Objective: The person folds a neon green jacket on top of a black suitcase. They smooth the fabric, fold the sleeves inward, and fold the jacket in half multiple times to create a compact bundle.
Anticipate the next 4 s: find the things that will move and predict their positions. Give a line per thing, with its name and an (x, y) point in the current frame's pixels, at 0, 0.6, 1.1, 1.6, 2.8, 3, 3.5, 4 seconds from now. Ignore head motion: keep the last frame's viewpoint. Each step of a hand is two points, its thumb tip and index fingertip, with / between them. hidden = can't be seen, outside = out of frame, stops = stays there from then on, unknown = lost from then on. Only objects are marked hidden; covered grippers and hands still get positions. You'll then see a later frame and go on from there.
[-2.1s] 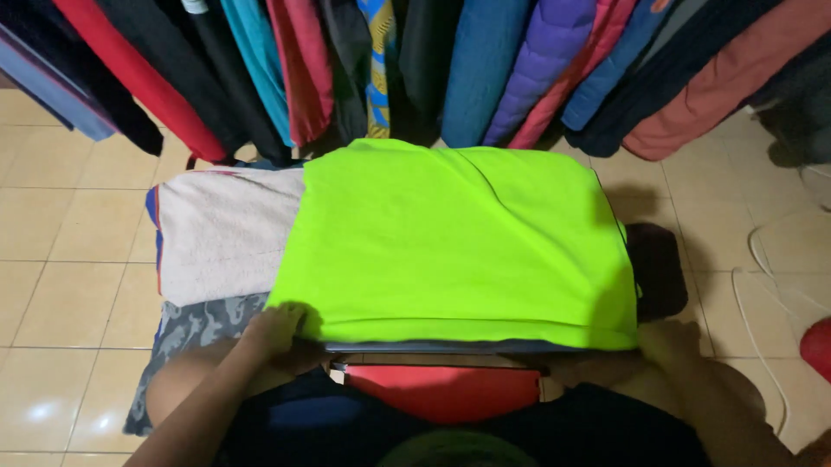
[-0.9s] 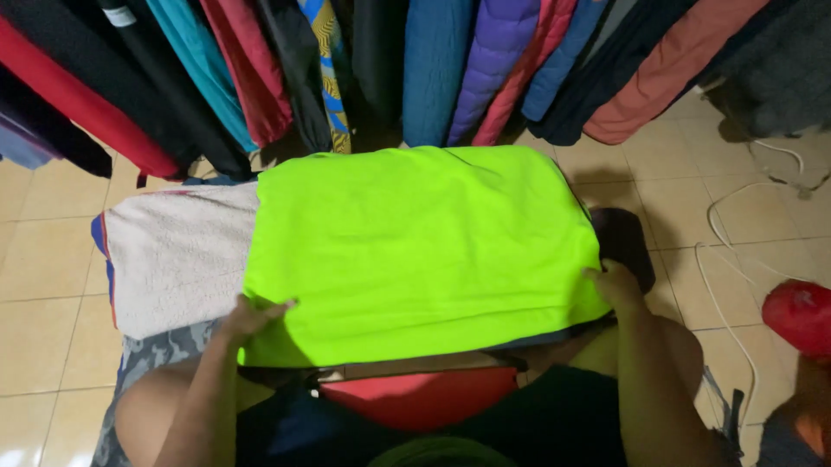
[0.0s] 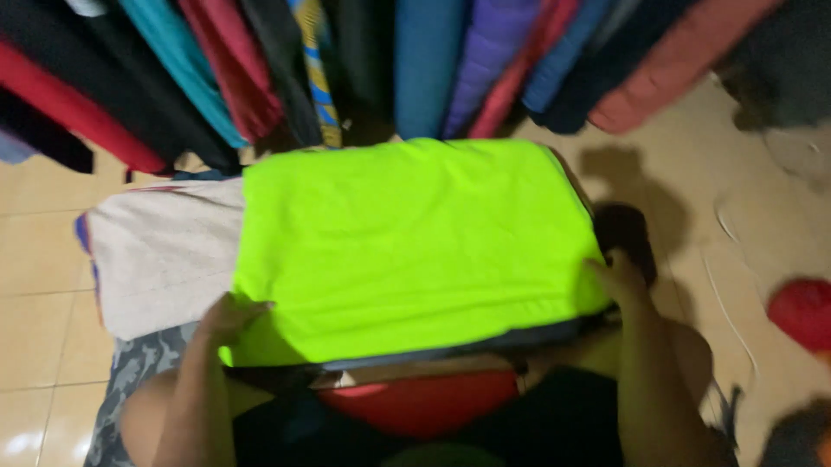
neon green jacket: (415, 250) (411, 253) (420, 247) (427, 240) (428, 230) (438, 231) (432, 237) (447, 233)
left hand: (276, 306)/(253, 315) (237, 317)/(219, 293) (294, 336)/(285, 320) (304, 344)/(291, 311) (295, 305)/(289, 297) (272, 290)/(267, 285) (499, 298)/(470, 239) (302, 246)/(307, 233)
right hand: (579, 259)/(604, 258) (605, 250)/(611, 245) (631, 218)/(637, 222) (631, 197)/(632, 196) (623, 221)/(617, 217) (611, 245)/(619, 229) (629, 178)/(627, 173) (642, 234)/(643, 215)

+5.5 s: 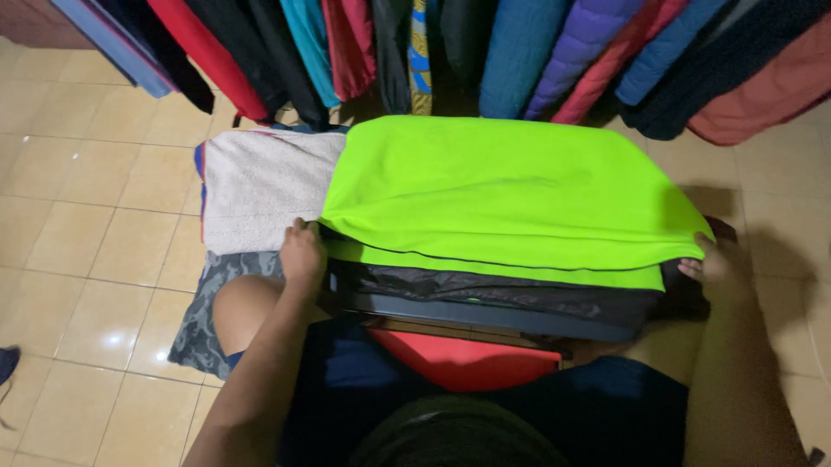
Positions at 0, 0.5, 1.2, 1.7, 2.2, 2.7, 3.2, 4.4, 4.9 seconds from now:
neon green jacket: (504, 205) (490, 201) (476, 201) (474, 199) (467, 198) (474, 199) (472, 197) (472, 202) (475, 203)
left hand: (303, 243)/(310, 239) (283, 240)/(276, 228) (274, 239)/(271, 228) (267, 238)/(266, 226) (258, 229)/(252, 222) (265, 234)/(262, 222) (261, 234)/(258, 223) (265, 236)/(263, 223) (267, 239)/(266, 227)
right hand: (699, 232)/(704, 234) (682, 255)/(688, 270) (663, 261)/(653, 263) (677, 268)/(676, 272) (652, 289)/(647, 288) (647, 280)/(643, 283) (638, 283)/(632, 277) (667, 283)/(653, 253) (658, 285)/(649, 267)

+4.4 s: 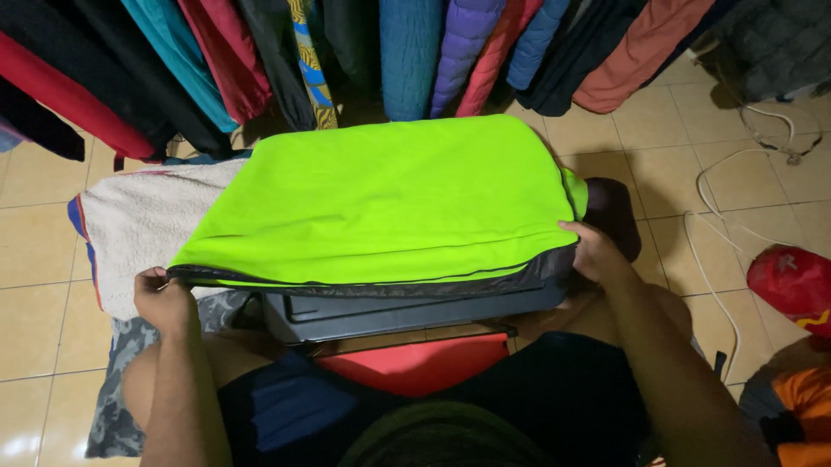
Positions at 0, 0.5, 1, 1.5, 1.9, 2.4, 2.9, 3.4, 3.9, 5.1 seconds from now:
neon green jacket: (390, 208) (392, 208) (397, 208) (391, 207) (402, 197) (407, 130) (408, 206) (407, 210) (408, 203) (414, 240)
left hand: (171, 288)/(166, 274) (175, 291)/(169, 278) (204, 280)/(207, 259) (166, 289)/(164, 278) (174, 242)/(174, 242) (110, 217)/(112, 200) (231, 303)/(232, 286) (398, 297)/(405, 263) (288, 279)/(304, 258) (207, 280)/(217, 274)
right hand: (576, 247)/(559, 223) (569, 251)/(558, 236) (565, 238)/(575, 233) (568, 258)/(567, 248) (616, 189)/(618, 193) (686, 118)/(677, 114) (571, 235)/(577, 212) (436, 294)/(431, 253) (546, 252)/(531, 233) (622, 259)/(602, 243)

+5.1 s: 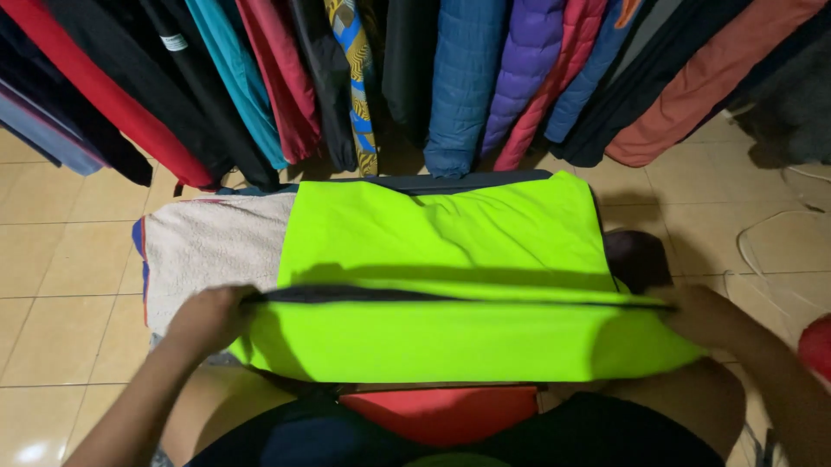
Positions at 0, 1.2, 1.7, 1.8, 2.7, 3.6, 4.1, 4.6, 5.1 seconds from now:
neon green jacket: (448, 283) (437, 267) (437, 264) (436, 268) (438, 231) (440, 236) (439, 236) (439, 263) (448, 263)
left hand: (254, 309)/(263, 304) (303, 180)/(304, 178) (298, 210)/(267, 205) (303, 233)/(284, 220) (277, 182)/(270, 173) (286, 287)/(254, 271) (255, 249)/(261, 267) (269, 271)/(260, 254) (320, 216)/(314, 205)
right hand: (663, 318)/(640, 299) (545, 175)/(544, 176) (541, 203)/(551, 188) (552, 223)/(559, 201) (589, 153)/(583, 140) (595, 253)/(612, 276) (671, 235)/(674, 245) (618, 249)/(620, 240) (577, 212)/(573, 195)

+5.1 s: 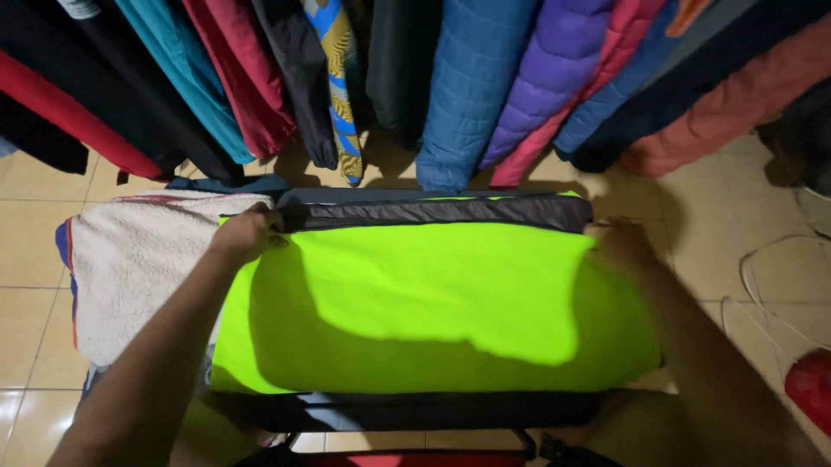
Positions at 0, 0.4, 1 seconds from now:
neon green jacket: (435, 298) (422, 276) (416, 268)
left hand: (284, 243)/(278, 227) (239, 195)/(235, 191) (312, 223)/(288, 200)
right hand: (588, 252)/(585, 230) (575, 184)/(569, 172) (544, 206)/(523, 201)

